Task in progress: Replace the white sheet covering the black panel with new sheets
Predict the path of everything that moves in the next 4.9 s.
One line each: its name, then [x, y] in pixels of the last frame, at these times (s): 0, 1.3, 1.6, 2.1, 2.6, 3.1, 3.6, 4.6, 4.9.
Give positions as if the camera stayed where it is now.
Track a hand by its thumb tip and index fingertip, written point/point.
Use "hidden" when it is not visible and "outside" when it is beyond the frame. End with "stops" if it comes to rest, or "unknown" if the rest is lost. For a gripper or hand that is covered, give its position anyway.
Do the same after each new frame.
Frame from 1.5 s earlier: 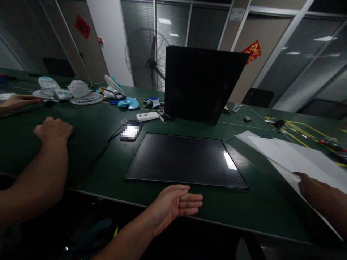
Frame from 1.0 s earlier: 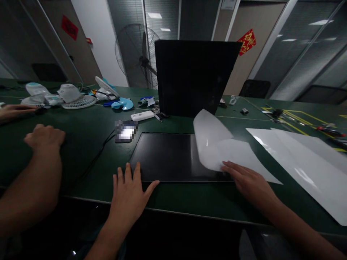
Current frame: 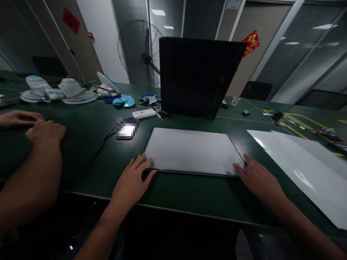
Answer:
translucent white sheet: [308, 165] [308, 165] [301, 160] [257, 147] [188, 149] [189, 152] [191, 152] hidden hidden
translucent white sheet: hidden hidden hidden [306, 168] [306, 168] [306, 168] [309, 167] [195, 149] [192, 153]
left hand: [153, 171]/[152, 160] [154, 172]/[149, 160] [154, 171]/[149, 160] [154, 171]/[149, 160] [153, 170]/[137, 150] [153, 172]/[149, 163] [154, 173]/[150, 163] [153, 171]/[141, 154] [153, 171]/[148, 159]
right hand: [235, 166]/[242, 158] [295, 174]/[299, 181] [298, 176]/[299, 184] [263, 168]/[259, 164] [229, 176]/[217, 172] [234, 175]/[228, 167] [288, 175]/[296, 181] [235, 179]/[225, 172] [237, 179]/[225, 172]

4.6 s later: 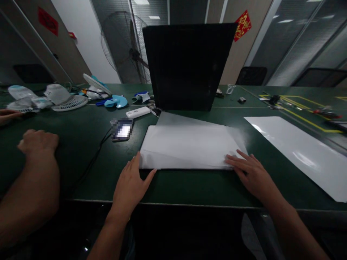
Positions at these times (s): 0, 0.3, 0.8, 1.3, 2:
glossy white sheet: [301, 149] [301, 149] [301, 149] [303, 147] [179, 144]
left hand: [153, 169]/[139, 154] [153, 169]/[146, 158] [152, 170]/[147, 161] [152, 170]/[148, 161] [152, 169]/[143, 157]
right hand: [235, 168]/[225, 161] [237, 167]/[225, 162] [277, 163]/[273, 149] [297, 175]/[302, 163] [235, 169]/[228, 155]

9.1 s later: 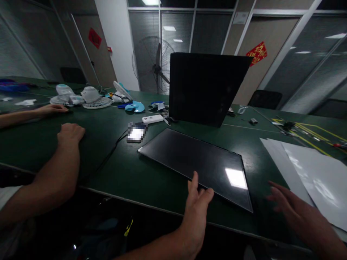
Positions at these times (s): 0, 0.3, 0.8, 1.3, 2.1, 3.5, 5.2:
translucent white sheet: hidden hidden hidden hidden [308, 176] [313, 173] [195, 158]
glossy white sheet: [317, 177] [317, 177] [317, 177] [318, 176] [188, 160] [197, 158] [197, 158]
left hand: [210, 189]/[198, 173] [204, 210]/[208, 189] [168, 182]/[169, 167] [163, 176]/[162, 165] [157, 171]/[132, 150] [162, 176]/[159, 165] [161, 176]/[161, 177]
right hand: [274, 192]/[269, 186] [241, 196]/[246, 180] [294, 183]/[318, 188] [309, 188]/[317, 187] [232, 193]/[223, 181] [310, 204]/[311, 199] [249, 188]/[244, 179]

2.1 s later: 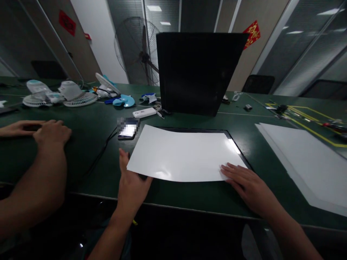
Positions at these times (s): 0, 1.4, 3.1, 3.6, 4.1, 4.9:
translucent white sheet: hidden hidden [319, 163] [316, 159] [314, 156] [193, 156]
translucent white sheet: [306, 159] [308, 154] [191, 150] [192, 151] [192, 151] hidden
glossy white sheet: [184, 154] [194, 150] [194, 150] hidden hidden hidden
left hand: [152, 168]/[122, 148] [158, 172]/[155, 161] [157, 172]/[157, 173] [159, 172]/[158, 162] [159, 172]/[157, 161] [157, 170]/[141, 148]
right hand: [231, 181]/[221, 171] [304, 184]/[303, 178] [246, 174]/[241, 167] unknown

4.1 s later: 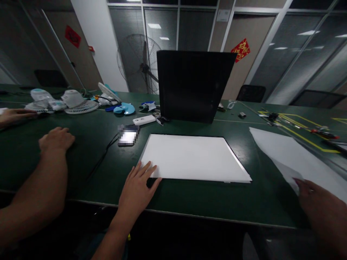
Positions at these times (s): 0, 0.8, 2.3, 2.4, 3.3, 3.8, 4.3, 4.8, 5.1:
translucent white sheet: hidden [305, 164] [305, 164] [286, 163] [194, 160] [191, 158] stops
translucent white sheet: [301, 160] [191, 162] [191, 156] [191, 156] hidden hidden hidden hidden hidden
left hand: [158, 178]/[157, 167] [157, 176]/[142, 154] [157, 178]/[154, 168] [157, 178]/[154, 168] [158, 175]/[140, 156] [157, 177]/[153, 169] [158, 178]/[151, 169] [157, 178]/[153, 170] [157, 177]/[154, 171]
right hand: [298, 185]/[296, 184] [247, 179]/[237, 172] unknown

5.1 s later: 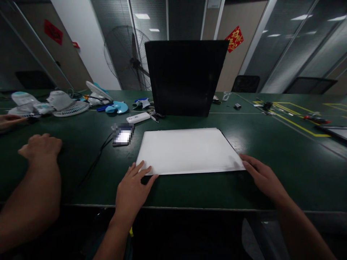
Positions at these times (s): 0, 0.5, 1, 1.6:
black flat panel: hidden [192, 152] [199, 173] [209, 171]
translucent white sheet: [186, 150] [186, 148] [195, 154] [209, 150]
left hand: [154, 175]/[151, 169] [149, 178]/[150, 181] [182, 168]/[177, 162] [193, 166]/[187, 159]
right hand: [243, 162]/[239, 157] [251, 159]/[253, 152] unknown

